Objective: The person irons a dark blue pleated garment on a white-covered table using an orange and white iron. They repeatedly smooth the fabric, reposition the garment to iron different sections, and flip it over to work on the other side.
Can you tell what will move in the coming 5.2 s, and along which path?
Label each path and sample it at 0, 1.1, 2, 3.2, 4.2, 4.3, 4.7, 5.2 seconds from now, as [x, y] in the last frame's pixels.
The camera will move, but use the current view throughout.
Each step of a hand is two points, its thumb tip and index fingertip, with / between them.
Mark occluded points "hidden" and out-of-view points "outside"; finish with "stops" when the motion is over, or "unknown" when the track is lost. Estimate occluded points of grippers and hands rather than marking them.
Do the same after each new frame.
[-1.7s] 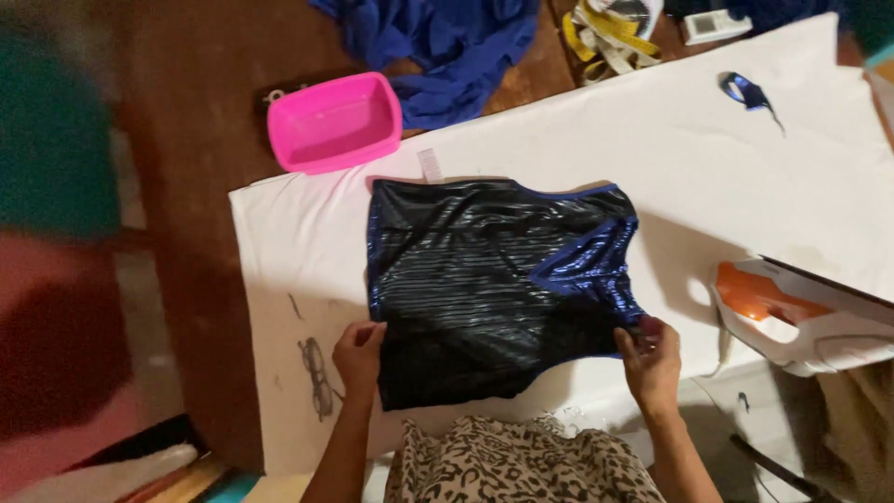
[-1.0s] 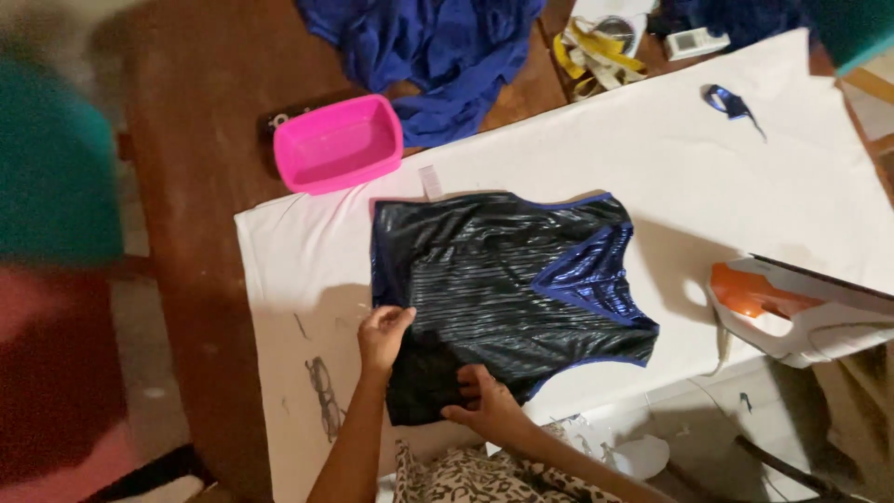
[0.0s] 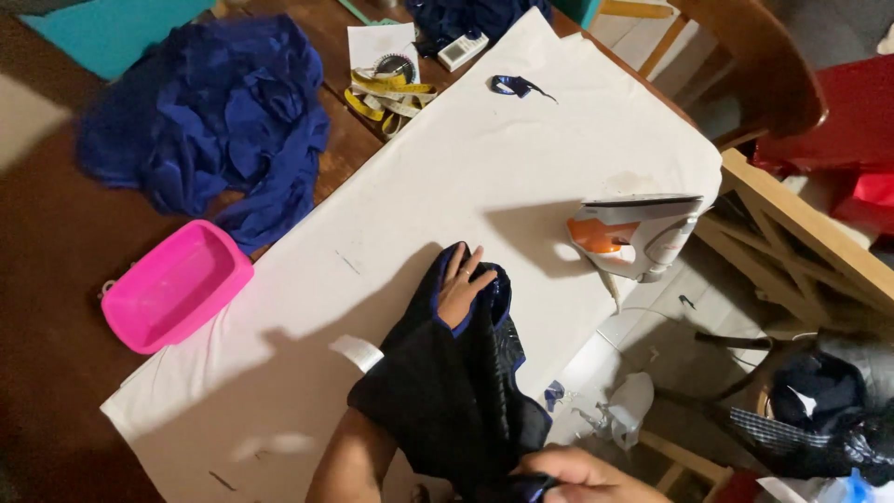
shiny dark blue pleated top: [454, 384] [600, 439] [495, 486] [426, 126] [408, 336] [410, 337] [413, 332] [406, 323]
left hand: [477, 280]/[487, 254] outside/[604, 494] outside/[413, 456] outside/[53, 34] [354, 465]/[335, 475] [335, 438]/[321, 440] [306, 275]/[291, 254] [289, 266]/[294, 261]
right hand: [563, 491]/[532, 484] [653, 359]/[654, 340] outside [777, 97]/[768, 67] [502, 463]/[485, 460] [509, 404]/[493, 402] [489, 224]/[496, 206] [483, 203]/[480, 198]

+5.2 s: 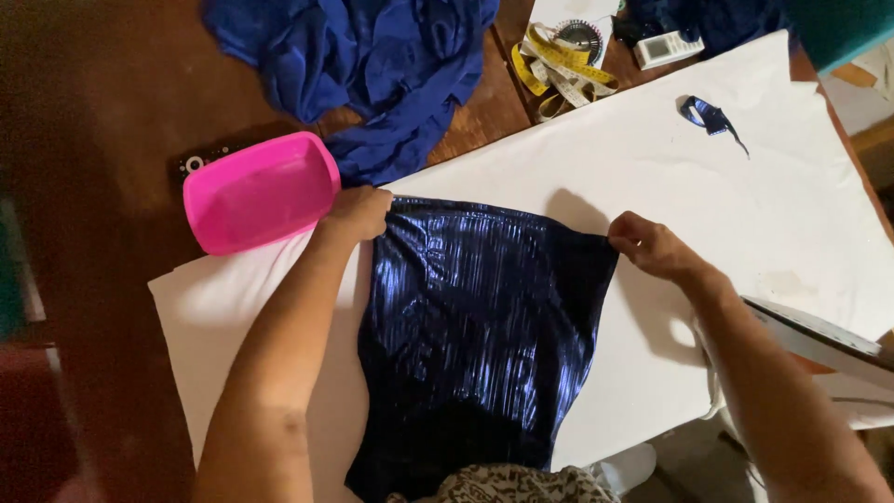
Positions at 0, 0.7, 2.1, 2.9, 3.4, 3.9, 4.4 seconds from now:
shiny dark blue pleated top: [475, 335] [473, 331] [477, 327] [476, 330] [472, 327] [477, 308] [483, 311]
left hand: [377, 220]/[382, 215] [375, 213]/[379, 195] [481, 355]/[464, 299] [374, 204]/[376, 195] [368, 213]/[374, 209] [388, 158]/[389, 152] [464, 283]/[469, 252]
right hand: [616, 244]/[613, 236] [630, 233]/[612, 214] [666, 190]/[669, 178] [613, 231]/[616, 224] [617, 239]/[606, 242] [649, 227]/[638, 244] [609, 254]/[606, 229]

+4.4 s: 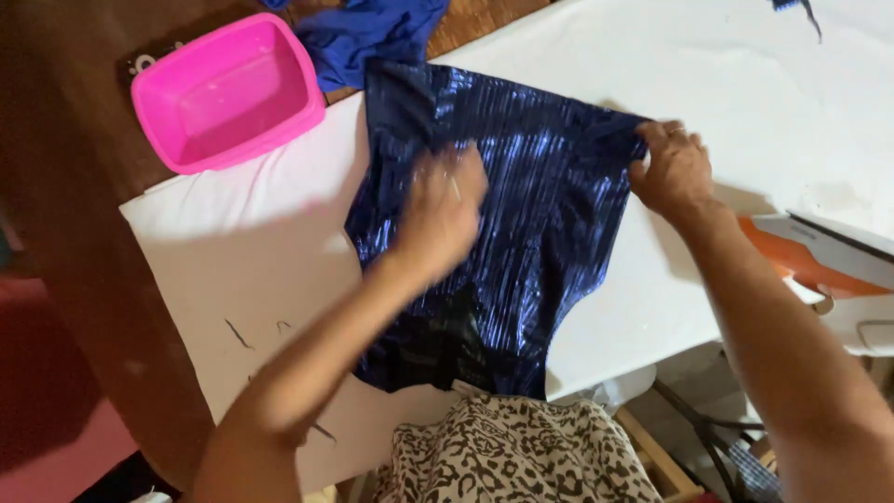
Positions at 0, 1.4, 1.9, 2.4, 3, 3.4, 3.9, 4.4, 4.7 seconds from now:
shiny dark blue pleated top: [492, 231] [480, 255] [481, 262] [481, 243] [458, 266] [471, 239] [462, 245] [458, 251] [462, 244]
left hand: [470, 198]/[476, 162] [375, 394]/[380, 383] [384, 409]/[370, 381] [390, 415]/[362, 387] [392, 411]/[370, 395] [418, 391]/[392, 363] [390, 393]/[372, 378] [379, 394]/[371, 396] [383, 392]/[372, 393]
right hand: [638, 163]/[636, 133] [515, 451]/[502, 427] [517, 458]/[507, 431] [510, 443]/[497, 402] [519, 423]/[516, 435] [487, 383]/[464, 305] [473, 374]/[451, 309] [437, 394]/[415, 345] [453, 351]/[449, 305]

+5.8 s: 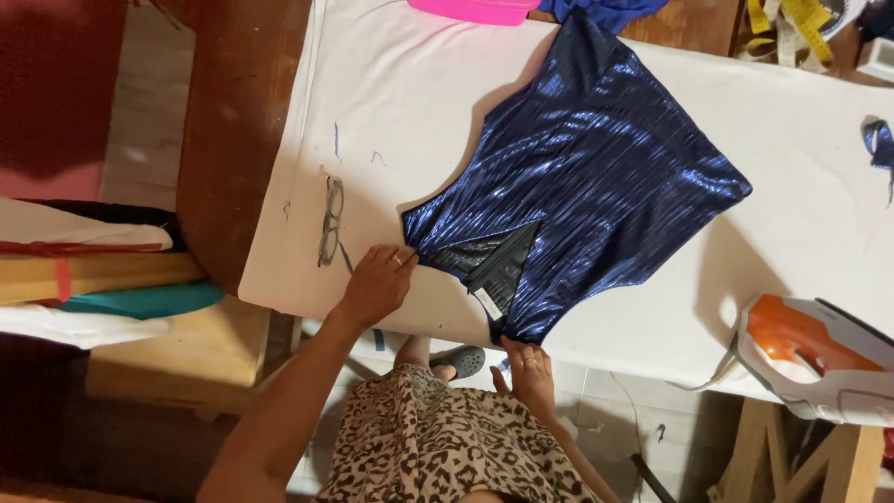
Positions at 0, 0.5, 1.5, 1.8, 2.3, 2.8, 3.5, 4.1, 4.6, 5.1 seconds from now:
shiny dark blue pleated top: [573, 179] [574, 179] [574, 179] [577, 181] [575, 199] [621, 163] [700, 114] [692, 129] [695, 132] [686, 136]
orange and white iron: [821, 358] [821, 358] [821, 358] [821, 358] [821, 358] [821, 358] [821, 358] [821, 358] [839, 374] [665, 357]
left hand: [408, 271]/[417, 256] [409, 280]/[418, 257] [408, 281]/[415, 259] [412, 271]/[414, 254] [554, 78]/[533, 51] [630, 13]/[618, 2] [536, 237]/[549, 205] [614, 270]/[638, 220] [613, 250]/[633, 223] [613, 249]/[637, 216]
right hand: [493, 366]/[503, 339] [498, 371]/[501, 342] [479, 390]/[494, 343] [519, 397]/[517, 367] [725, 200]/[738, 223] [762, 170]/[773, 180] [597, 303]/[614, 277] [590, 319]/[607, 298] [773, 384]/[773, 374] [642, 387]/[652, 390]

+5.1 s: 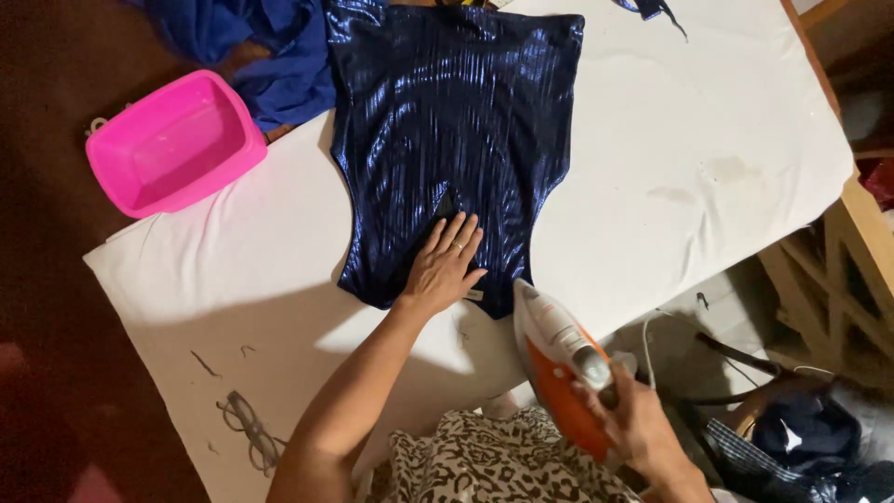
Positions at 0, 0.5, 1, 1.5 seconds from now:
orange and white iron: [567, 366] [533, 371] [536, 378] [554, 388]
right hand: [579, 390]/[596, 377] [542, 404]/[562, 393] [531, 403]/[561, 398] [562, 428]/[586, 399]

